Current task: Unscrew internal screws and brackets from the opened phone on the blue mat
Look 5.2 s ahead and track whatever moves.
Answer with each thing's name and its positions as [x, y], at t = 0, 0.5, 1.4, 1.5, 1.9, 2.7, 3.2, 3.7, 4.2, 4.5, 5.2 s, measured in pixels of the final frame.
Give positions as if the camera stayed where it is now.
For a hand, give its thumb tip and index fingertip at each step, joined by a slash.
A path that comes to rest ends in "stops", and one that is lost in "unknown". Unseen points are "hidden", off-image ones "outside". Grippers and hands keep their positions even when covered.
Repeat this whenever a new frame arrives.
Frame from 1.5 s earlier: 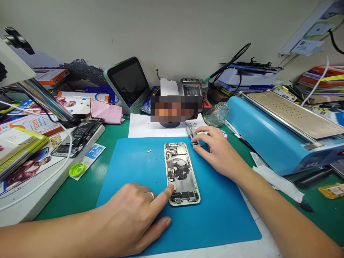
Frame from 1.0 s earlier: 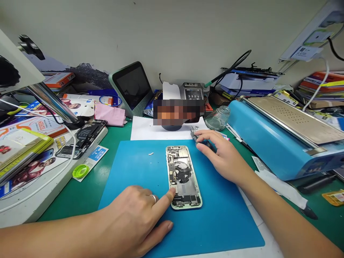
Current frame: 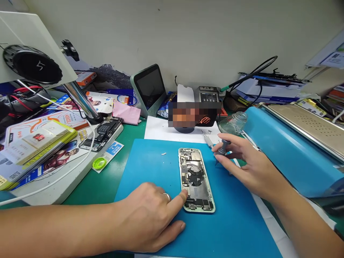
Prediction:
gray precision screwdriver: [222, 150] [199, 163] [194, 161] [194, 162] [195, 171] [209, 159] [216, 156] [210, 166] stops
left hand: [182, 223]/[187, 193] [181, 225]/[186, 195] [180, 223]/[185, 195] [180, 223]/[185, 195] [179, 224]/[185, 194] [181, 221]/[185, 195] [180, 205]/[184, 193] [179, 190]/[188, 187] [176, 188]/[184, 196] [176, 189]/[179, 200] [177, 190]/[179, 201]
right hand: [217, 155]/[214, 134] [195, 168]/[205, 164] [192, 164]/[195, 160] [193, 165]/[197, 161] [191, 175]/[197, 170] [205, 162]/[211, 143] [212, 157]/[224, 137] [210, 165]/[219, 150] [206, 167]/[215, 152] [206, 168]/[213, 150] [205, 169]/[210, 146]

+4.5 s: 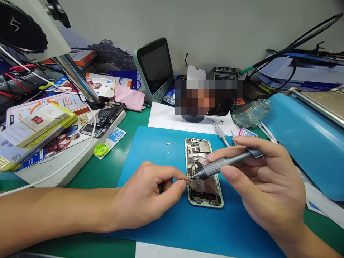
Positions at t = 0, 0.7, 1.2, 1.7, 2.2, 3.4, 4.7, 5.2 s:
gray precision screwdriver: [227, 163] [226, 164] [225, 164] [222, 165] [220, 162] [231, 164] [208, 170] [206, 171]
left hand: [183, 183]/[185, 193] [184, 184]/[185, 195] [183, 185]/[185, 196] [182, 187]/[185, 198] [182, 187]/[185, 198] [179, 205]/[201, 190] [187, 210]/[196, 184] [186, 211]/[195, 186]
right hand: [223, 163]/[235, 142] [220, 164]/[233, 137] [221, 168]/[234, 140] [219, 169]/[231, 131] [214, 168]/[228, 137] [219, 170]/[249, 134] [203, 175]/[197, 152] [201, 175]/[191, 160]

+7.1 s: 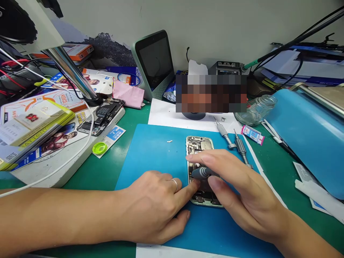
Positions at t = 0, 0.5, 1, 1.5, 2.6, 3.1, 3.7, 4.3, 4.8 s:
gray precision screwdriver: [204, 172] [204, 172] [207, 169] [219, 162] [216, 150] [175, 140] [172, 144] [189, 147] [221, 209]
left hand: [187, 211]/[199, 183] [187, 209]/[199, 182] [187, 209]/[197, 183] [188, 211]/[198, 183] [196, 241]/[187, 223] [194, 232]/[180, 221] [194, 232]/[180, 221] [193, 229]/[178, 220] [191, 217]/[174, 220]
right hand: [210, 178]/[196, 159] [210, 175]/[193, 156] [202, 174]/[196, 151] [210, 169]/[224, 135] [209, 146]/[200, 148] [177, 138]/[176, 141] [175, 140]/[175, 143] [188, 144]/[187, 147] [208, 187]/[204, 193]

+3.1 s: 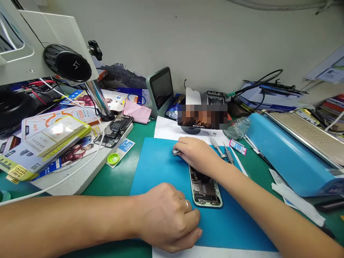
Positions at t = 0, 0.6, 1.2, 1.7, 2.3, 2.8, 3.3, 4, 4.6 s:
gray precision screwdriver: [177, 152] [175, 155] [190, 158] [219, 207] [210, 207] [221, 212] [222, 214] stops
left hand: [200, 229]/[187, 222] [200, 228]/[187, 222] [199, 226]/[185, 220] [197, 214]/[183, 220] [197, 214]/[182, 220] [196, 210]/[196, 202] [196, 212]/[196, 197] [198, 212]/[197, 198] [196, 213]/[198, 196]
right hand: [179, 150]/[178, 152] [177, 152]/[177, 155] [189, 155]/[188, 158] [208, 190]/[205, 196] [203, 189]/[199, 194] [208, 196]/[201, 194] [208, 199]/[204, 200] [207, 199]/[204, 200] [207, 201]/[198, 196]

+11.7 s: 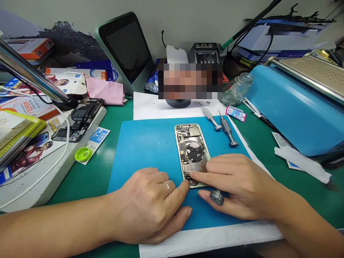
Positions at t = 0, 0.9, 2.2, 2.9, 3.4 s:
gray precision screwdriver: [217, 196] [218, 194] [230, 178] [234, 182] [233, 183]
left hand: [190, 205]/[190, 185] [189, 199]/[188, 178] stops
right hand: [199, 188]/[189, 177] [200, 182]/[191, 175] [216, 183]/[204, 176] [220, 188]/[205, 178] [219, 191]/[203, 180]

